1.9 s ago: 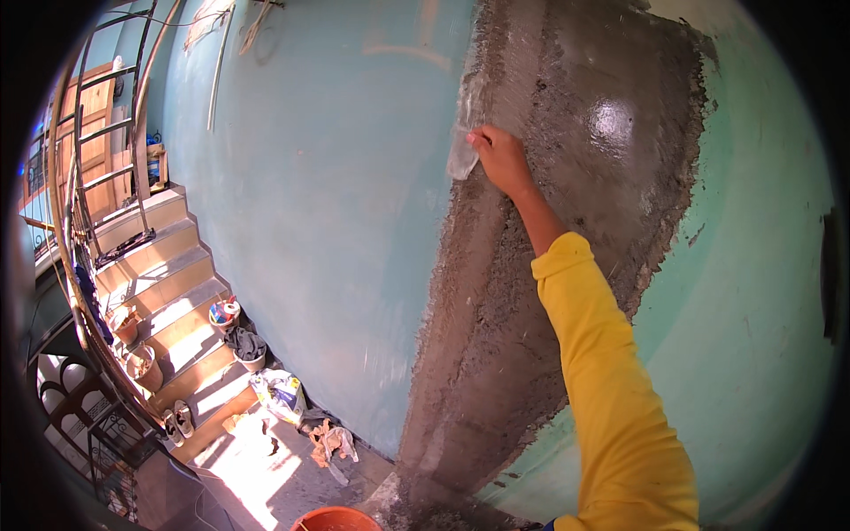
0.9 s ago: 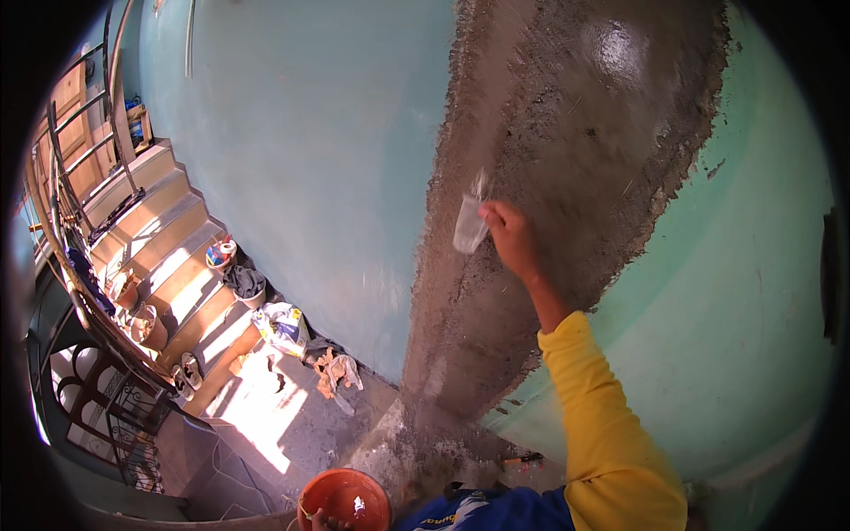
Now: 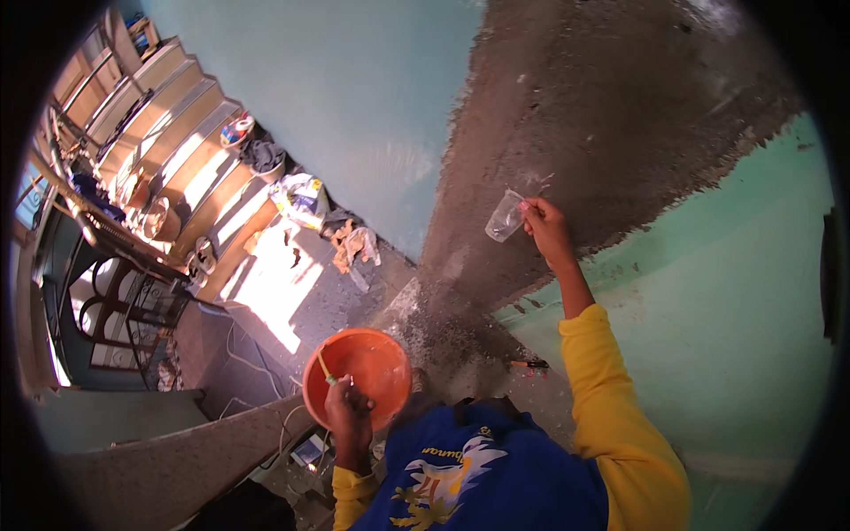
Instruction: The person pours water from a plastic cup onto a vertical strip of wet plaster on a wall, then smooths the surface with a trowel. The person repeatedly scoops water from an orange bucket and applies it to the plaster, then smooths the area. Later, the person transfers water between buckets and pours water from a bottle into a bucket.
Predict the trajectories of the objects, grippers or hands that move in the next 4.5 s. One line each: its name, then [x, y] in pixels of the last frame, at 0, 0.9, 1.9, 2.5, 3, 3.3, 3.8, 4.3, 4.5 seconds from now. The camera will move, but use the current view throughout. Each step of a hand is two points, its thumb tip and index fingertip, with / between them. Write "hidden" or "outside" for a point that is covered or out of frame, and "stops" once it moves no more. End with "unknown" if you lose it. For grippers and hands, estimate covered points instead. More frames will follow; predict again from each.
orange bucket with yellow handle: [357, 378] [399, 352] [335, 403] [335, 409] [343, 386] [353, 372] [379, 359] [419, 340] [429, 339]
clear plastic cup: [506, 215] [419, 349] [476, 232] [469, 220] [478, 296] [504, 262] [528, 264] [411, 368] [423, 363]
left hand: [346, 377]/[348, 385] [420, 363]/[412, 370] [321, 419]/[322, 423] [315, 431]/[319, 441] [324, 405]/[327, 414] [336, 388]/[337, 396] [370, 371]/[369, 377] [418, 361]/[413, 368] [429, 361]/[422, 369]
right hand: [524, 205]/[520, 209] [417, 356]/[416, 353] [485, 237]/[486, 236] [475, 219]/[475, 220] [488, 287]/[489, 287] [511, 250]/[512, 250] [537, 257]/[534, 260] [417, 361]/[418, 359] [427, 357]/[428, 355]

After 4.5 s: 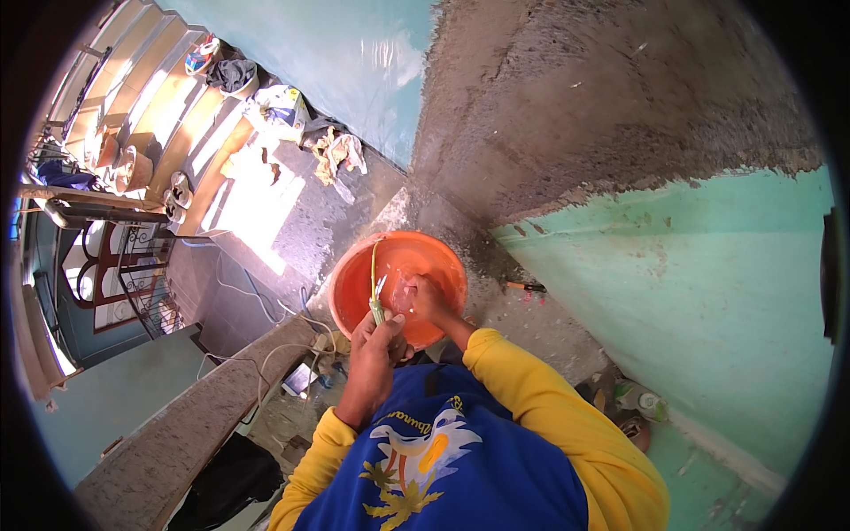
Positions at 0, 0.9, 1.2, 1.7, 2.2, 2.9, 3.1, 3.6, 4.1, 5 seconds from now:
orange bucket with yellow handle: [397, 289] [338, 331] [330, 344] [336, 343] [337, 337] [389, 373] [418, 402] [487, 447] [530, 454] [490, 421]
clear plastic cup: [404, 295] [537, 208] [559, 211] [552, 233] [578, 199] [392, 383] hidden hidden hidden hidden
left hand: [397, 319]/[389, 329] [318, 350]/[318, 359] [303, 359]/[305, 365] [308, 362]/[311, 372] [322, 352]/[324, 363] [387, 400]/[391, 407] [422, 421]/[426, 422] [494, 454]/[495, 449] [528, 461]/[530, 458] [488, 430]/[488, 426]
right hand: [408, 289]/[410, 285] [548, 216]/[548, 212] [575, 204]/[572, 206] [572, 229]/[569, 227] [602, 196]/[593, 196] [454, 331]/[444, 323] [517, 293]/[512, 287] [570, 279]/[569, 276] [496, 312]/[494, 307] [465, 331]/[463, 324]

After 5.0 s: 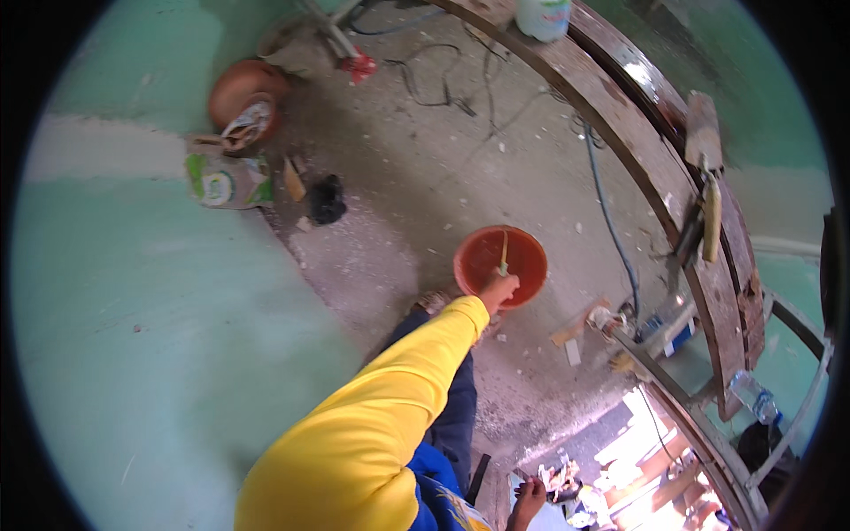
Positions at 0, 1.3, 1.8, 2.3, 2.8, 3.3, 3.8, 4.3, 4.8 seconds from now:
left hand: [517, 280]/[511, 276] [366, 360]/[369, 355] [325, 323]/[332, 321] [313, 322]/[331, 327] [309, 318]/[317, 315] [307, 311]/[315, 309] [302, 311]/[309, 308] [304, 311]/[312, 310] [286, 304]/[295, 302]
right hand: [531, 480]/[530, 479] [511, 442]/[509, 443] [524, 428]/[521, 427] [514, 416]/[514, 415] [517, 403]/[517, 402] [509, 408]/[509, 409] [501, 411]/[501, 410] [514, 399]/[516, 399] [506, 382]/[511, 383]

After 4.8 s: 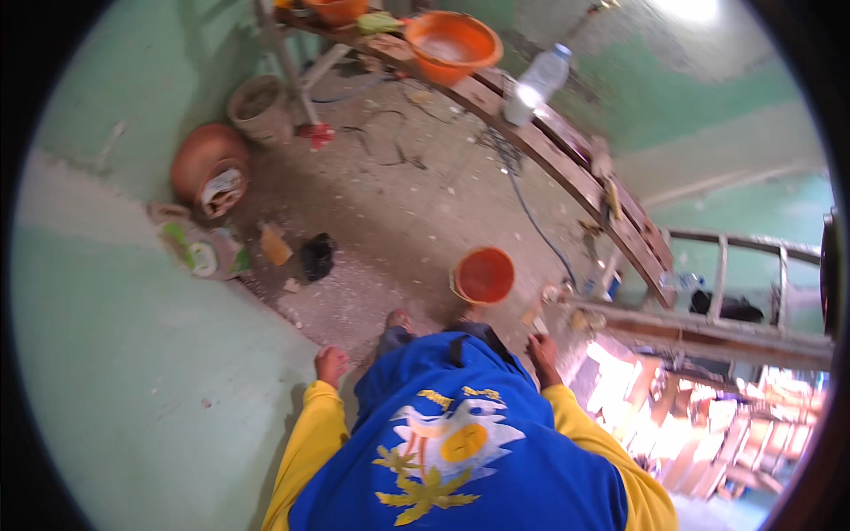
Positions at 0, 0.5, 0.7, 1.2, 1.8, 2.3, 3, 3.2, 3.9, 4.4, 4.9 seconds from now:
left hand: [336, 346]/[337, 345] [332, 360]/[333, 358] [333, 356]/[334, 354] [340, 300]/[348, 297] [280, 202]/[279, 218] [248, 188]/[254, 200] [240, 204]/[243, 208] [239, 215]/[241, 219] [243, 208]/[246, 213] [234, 228]/[238, 231] [232, 244]/[239, 250]
right hand: [530, 336]/[530, 338] [518, 324]/[518, 325] [511, 309]/[512, 310] [478, 240]/[479, 243] [440, 182]/[444, 186] [376, 161]/[382, 170] [375, 222]/[378, 230] [380, 242]/[381, 249] [389, 269]/[387, 274] [392, 258]/[390, 262] [395, 243]/[394, 248]

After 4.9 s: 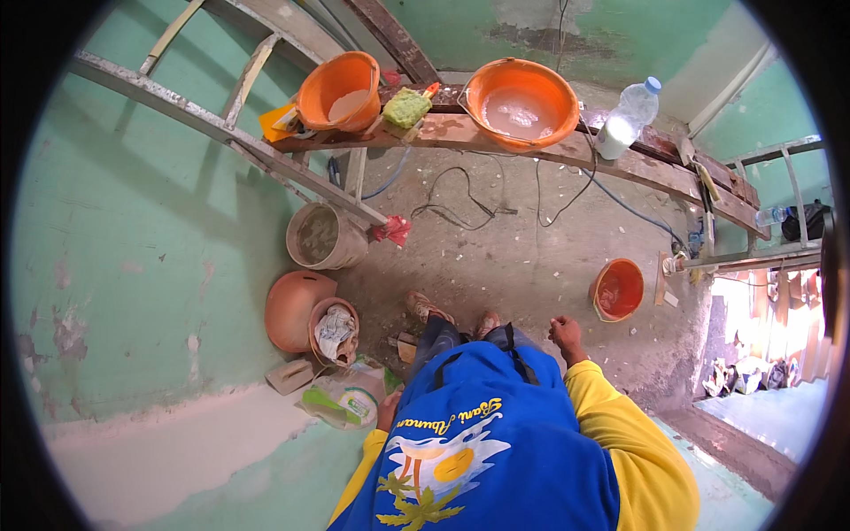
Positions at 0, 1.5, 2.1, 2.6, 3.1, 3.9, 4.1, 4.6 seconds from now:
left hand: [396, 393]/[403, 393] [405, 384]/[406, 383] [405, 387]/[404, 382] [402, 384]/[402, 382] [403, 382]/[403, 381] [400, 383]/[402, 382] [400, 382]/[403, 382] [395, 372]/[398, 374]

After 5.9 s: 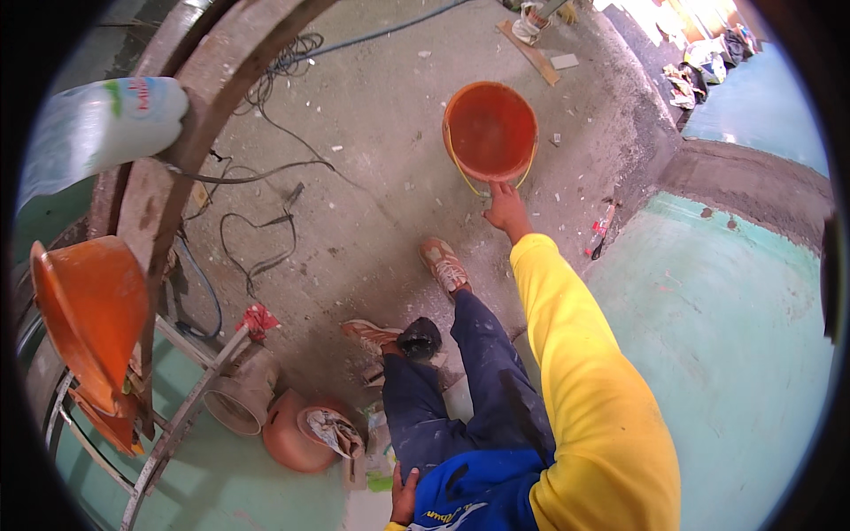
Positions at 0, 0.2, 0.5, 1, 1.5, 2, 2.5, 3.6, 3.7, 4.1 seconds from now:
orange bucket with yellow handle: [490, 131] [489, 132] [486, 147] [353, 352] [307, 436] [287, 455] [275, 464] [280, 467] [278, 471] [273, 482]
clear plastic cup: hidden hidden hidden [338, 378] [304, 442] [289, 470] hidden [276, 469] [278, 474] [279, 481]
left hand: [415, 469]/[402, 464] [428, 466]/[410, 461] [427, 437]/[411, 430] [386, 369]/[378, 358] [345, 449]/[337, 439] [321, 489]/[313, 485] [315, 496]/[306, 494] [319, 498]/[308, 491] [318, 500]/[308, 495] [318, 507]/[312, 504]
right hand: [483, 209]/[493, 185] [486, 208]/[491, 189] [489, 167]/[496, 162] [390, 405]/[431, 386] [333, 521]/[355, 509] [281, 438]/[291, 417] [273, 442]/[282, 441] [246, 474]/[238, 468] [178, 459]/[171, 452] [151, 275]/[160, 256]

